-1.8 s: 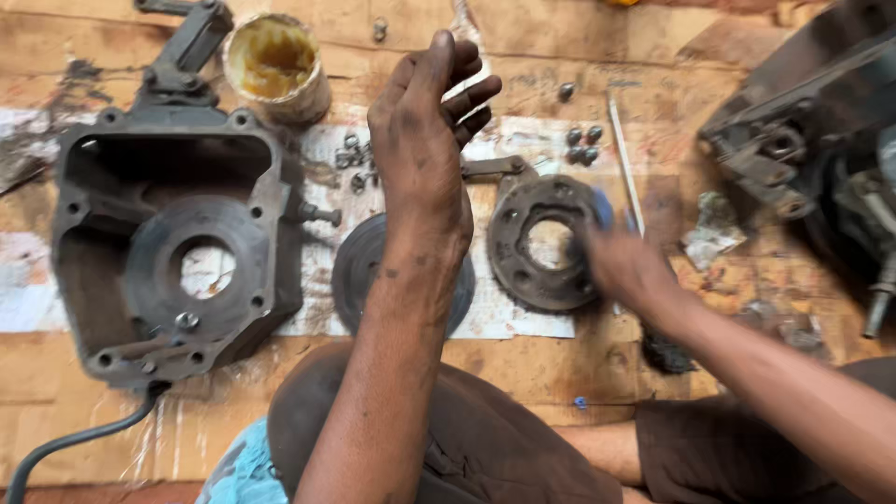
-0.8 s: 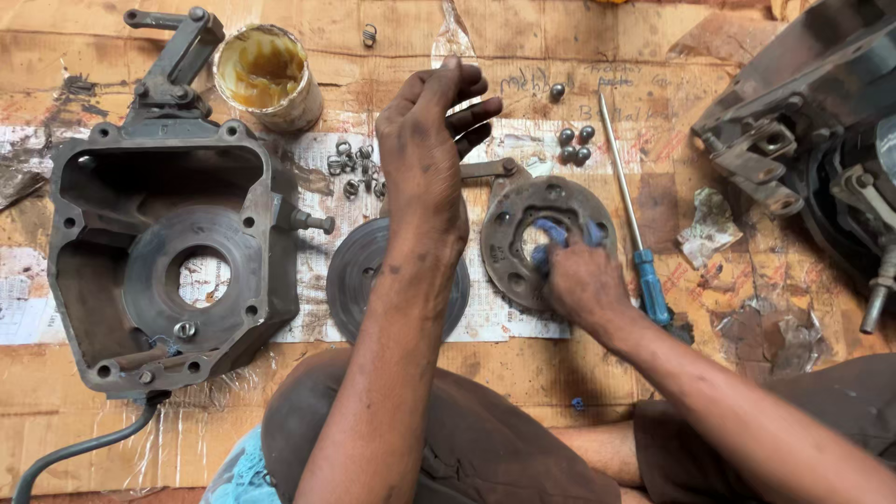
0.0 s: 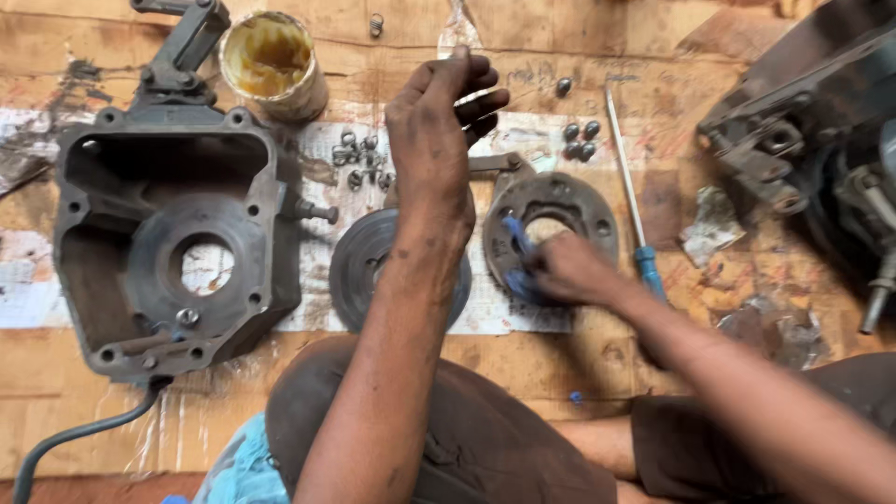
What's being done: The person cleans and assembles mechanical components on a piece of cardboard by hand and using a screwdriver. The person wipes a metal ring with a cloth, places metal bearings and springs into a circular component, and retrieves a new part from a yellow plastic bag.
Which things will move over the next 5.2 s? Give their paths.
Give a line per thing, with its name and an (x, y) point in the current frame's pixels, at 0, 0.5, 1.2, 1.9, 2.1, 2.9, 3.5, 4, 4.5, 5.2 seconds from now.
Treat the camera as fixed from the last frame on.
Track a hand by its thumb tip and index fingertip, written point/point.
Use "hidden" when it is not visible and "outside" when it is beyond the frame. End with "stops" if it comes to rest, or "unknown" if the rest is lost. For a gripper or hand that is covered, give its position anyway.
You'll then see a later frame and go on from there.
blue cloth rag: (519, 266) (593, 244) (500, 220) (513, 232) (547, 250) (579, 213) (573, 227) (590, 279) (601, 238) (571, 190)
left hand: (456, 57)/(484, 73) (457, 60)/(482, 74) (470, 65)/(492, 79) (472, 62)/(498, 72) (479, 56)/(503, 69) (464, 51)/(493, 65) (468, 57)/(495, 69) (477, 62)/(504, 77) (483, 67)/(510, 77) (474, 53)/(504, 70)
right hand: (535, 265)/(531, 262) (590, 239)/(602, 228) (524, 250)/(519, 231) (521, 233)/(527, 243) (560, 278)/(557, 255) (578, 244)/(585, 236) (562, 270)/(559, 254) (590, 301)/(592, 291) (598, 260)/(609, 255) (563, 213)/(565, 197)

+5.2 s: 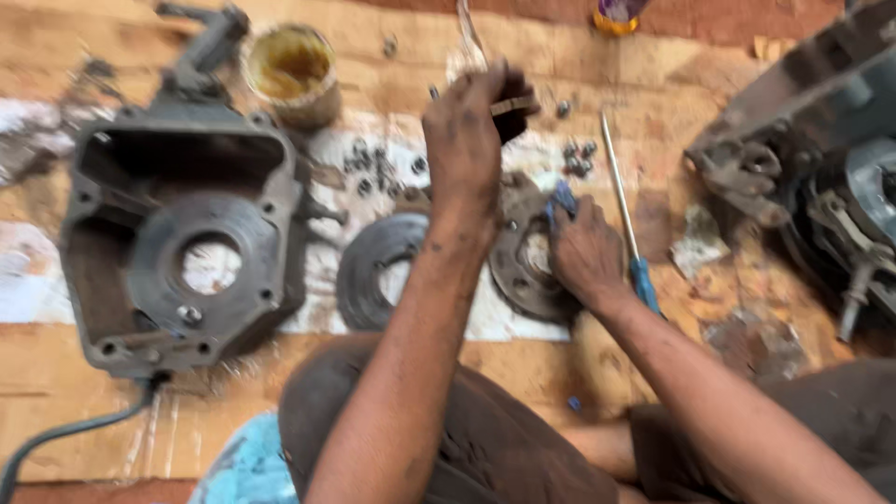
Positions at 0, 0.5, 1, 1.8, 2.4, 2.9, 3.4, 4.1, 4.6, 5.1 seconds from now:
blue cloth rag: (561, 200) (550, 194) (488, 259) (554, 297) (565, 225) (565, 182) (571, 169) (551, 252) (552, 200) (504, 226)
left hand: (488, 64)/(513, 81) (485, 59)/(508, 73) (378, 30)/(417, 32) (387, 26)/(425, 33) (422, 41)/(456, 52) (432, 41)/(459, 54) (432, 41)/(457, 51) (435, 40)/(462, 52) (445, 42)/(473, 55) (451, 47)/(475, 58)
right hand: (554, 221)/(555, 207) (575, 201)/(574, 179) (505, 259)/(488, 251) (575, 262)/(555, 258) (569, 273)/(554, 263) (562, 215)/(566, 205) (613, 204)/(603, 197) (569, 263)/(570, 262) (559, 235)/(560, 206) (519, 235)/(523, 227)

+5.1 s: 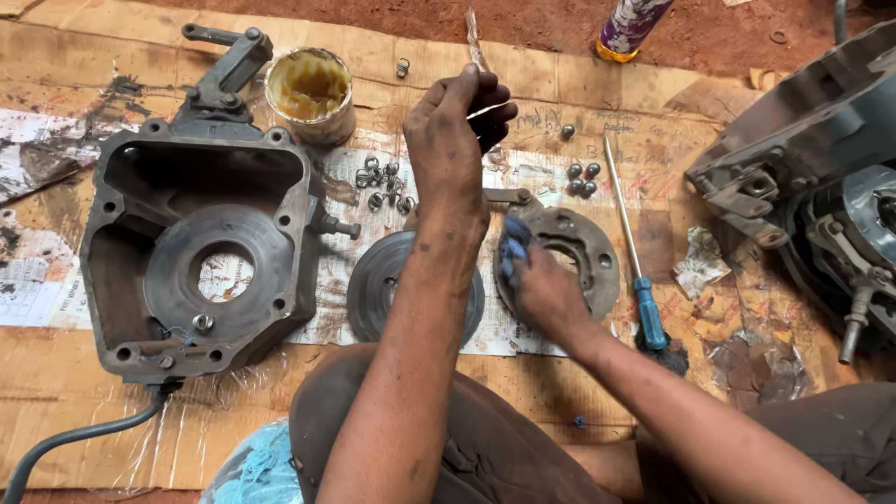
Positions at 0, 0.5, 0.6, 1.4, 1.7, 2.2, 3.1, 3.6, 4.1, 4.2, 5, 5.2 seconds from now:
blue cloth rag: (514, 245) (573, 191) (533, 234) (522, 297) (605, 254) (571, 312) hidden hidden hidden hidden (516, 292) (516, 292)
left hand: (470, 76)/(492, 85) (457, 74)/(483, 85) (462, 71)/(487, 82) (455, 72)/(480, 82) (459, 68)/(487, 78) (508, 108)/(508, 126) (374, 326)/(364, 304) outside outside outside outside outside
right hand: (529, 254)/(532, 246) (574, 200)/(563, 194) (542, 237)/(542, 233) (540, 313)/(526, 300) (601, 281)/(602, 278) (562, 317)/(566, 291) (551, 331)/(524, 296) (387, 385)/(381, 351) outside outside outside outside

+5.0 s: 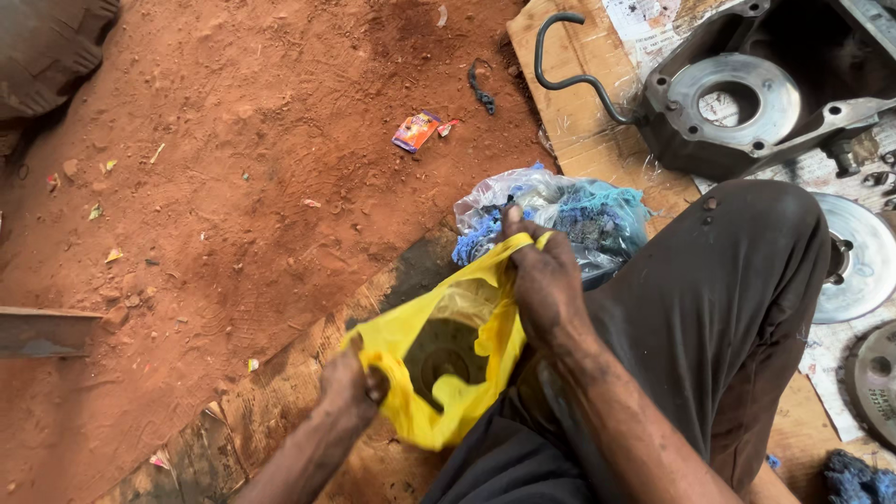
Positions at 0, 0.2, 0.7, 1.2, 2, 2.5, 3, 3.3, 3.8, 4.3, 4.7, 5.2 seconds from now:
yellow plastic bag: (441, 350) (437, 335) (448, 279) (448, 284) (433, 298) (442, 312) (454, 298) (468, 308) (462, 312) (452, 338) (443, 400) (522, 367)
dark worn friction disc: (445, 356) (445, 356) (445, 356) (479, 304) (437, 320) (273, 303) (287, 338) stops
plastic-wrapped tan friction disc: hidden hidden hidden (457, 294) (457, 294) (468, 307) (475, 316) (479, 320) (477, 312) (461, 401) (487, 211) (695, 96)
left hand: (353, 351)/(359, 345) (334, 311)/(351, 310) (482, 339)/(468, 337) (472, 280)/(478, 266) (438, 303)/(452, 281) (278, 314)/(249, 250) (479, 352)/(491, 343) (477, 277)/(488, 260) (481, 300)/(504, 276) (435, 366)/(456, 357) (442, 200)/(445, 146) (681, 66)/(656, 80)
right hand: (507, 217)/(497, 260) (550, 206)/(531, 237) (605, 219)/(598, 247) (578, 281)/(600, 294) (573, 291)/(575, 267) (596, 291)/(599, 261) (594, 293)/(601, 264) (595, 297)/(585, 274) (580, 304)/(572, 280) (584, 327)/(570, 299) (582, 372)/(586, 350) (599, 377)/(597, 350)

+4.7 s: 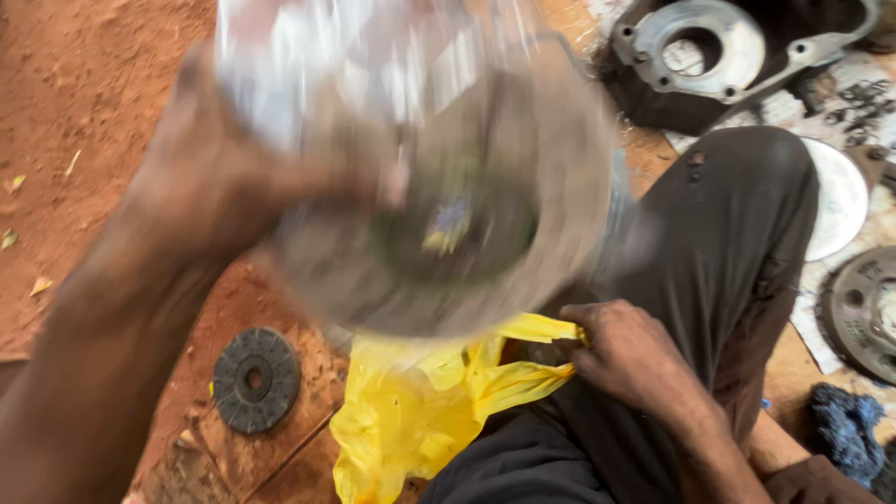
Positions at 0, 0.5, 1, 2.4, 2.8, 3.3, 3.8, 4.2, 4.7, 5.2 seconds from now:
yellow plastic bag: (427, 399) (498, 357) (451, 306) (501, 329) (456, 417) (494, 415) (451, 431) (498, 407) (529, 397) (460, 379)
plastic-wrapped tan friction disc: (441, 196) (652, 34) (655, 43) stops
plastic-wrapped tan friction disc: (449, 327) (449, 327) (449, 327) (461, 385) (329, 131) (685, 24) hidden hidden hidden hidden
left hand: (388, 188)/(382, 121) (635, 2)/(610, 21) (467, 319)/(465, 315) (395, 395)/(431, 356) (196, 116)/(169, 59) outside (501, 326)/(520, 308) (458, 298)/(481, 272) (533, 367)/(529, 358) (497, 385)/(495, 369)
right hand: (567, 345)/(569, 321) (586, 346)/(580, 319) (582, 214)/(573, 225) (589, 198)/(608, 202) (644, 316)/(656, 314) (650, 403)/(657, 369) (767, 377)/(753, 379) (785, 369)/(767, 383) (687, 404)/(706, 381) (455, 458)/(442, 420)

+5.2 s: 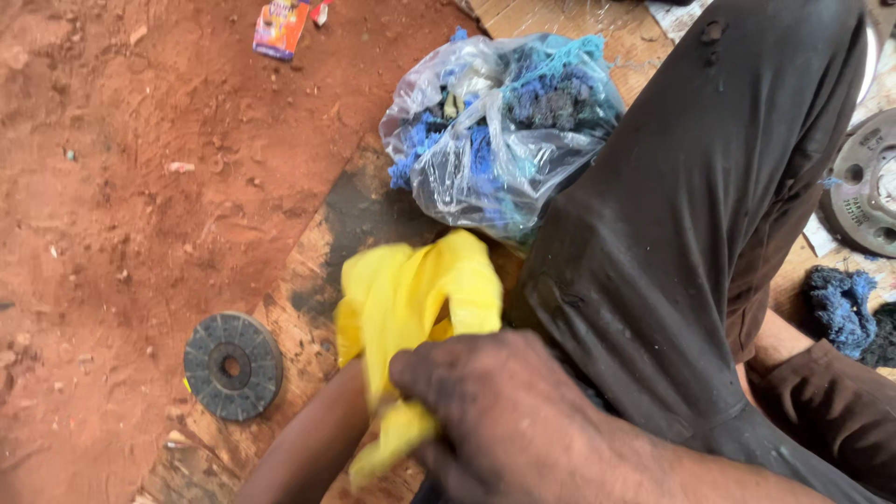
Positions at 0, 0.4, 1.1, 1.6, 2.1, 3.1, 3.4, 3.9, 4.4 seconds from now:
yellow plastic bag: (417, 322) (451, 269) outside outside outside stops
left hand: (458, 320)/(453, 303) (675, 256)/(678, 237) outside outside outside outside outside outside outside
right hand: (431, 434)/(406, 397) (790, 411)/(838, 292) outside outside outside outside outside outside outside

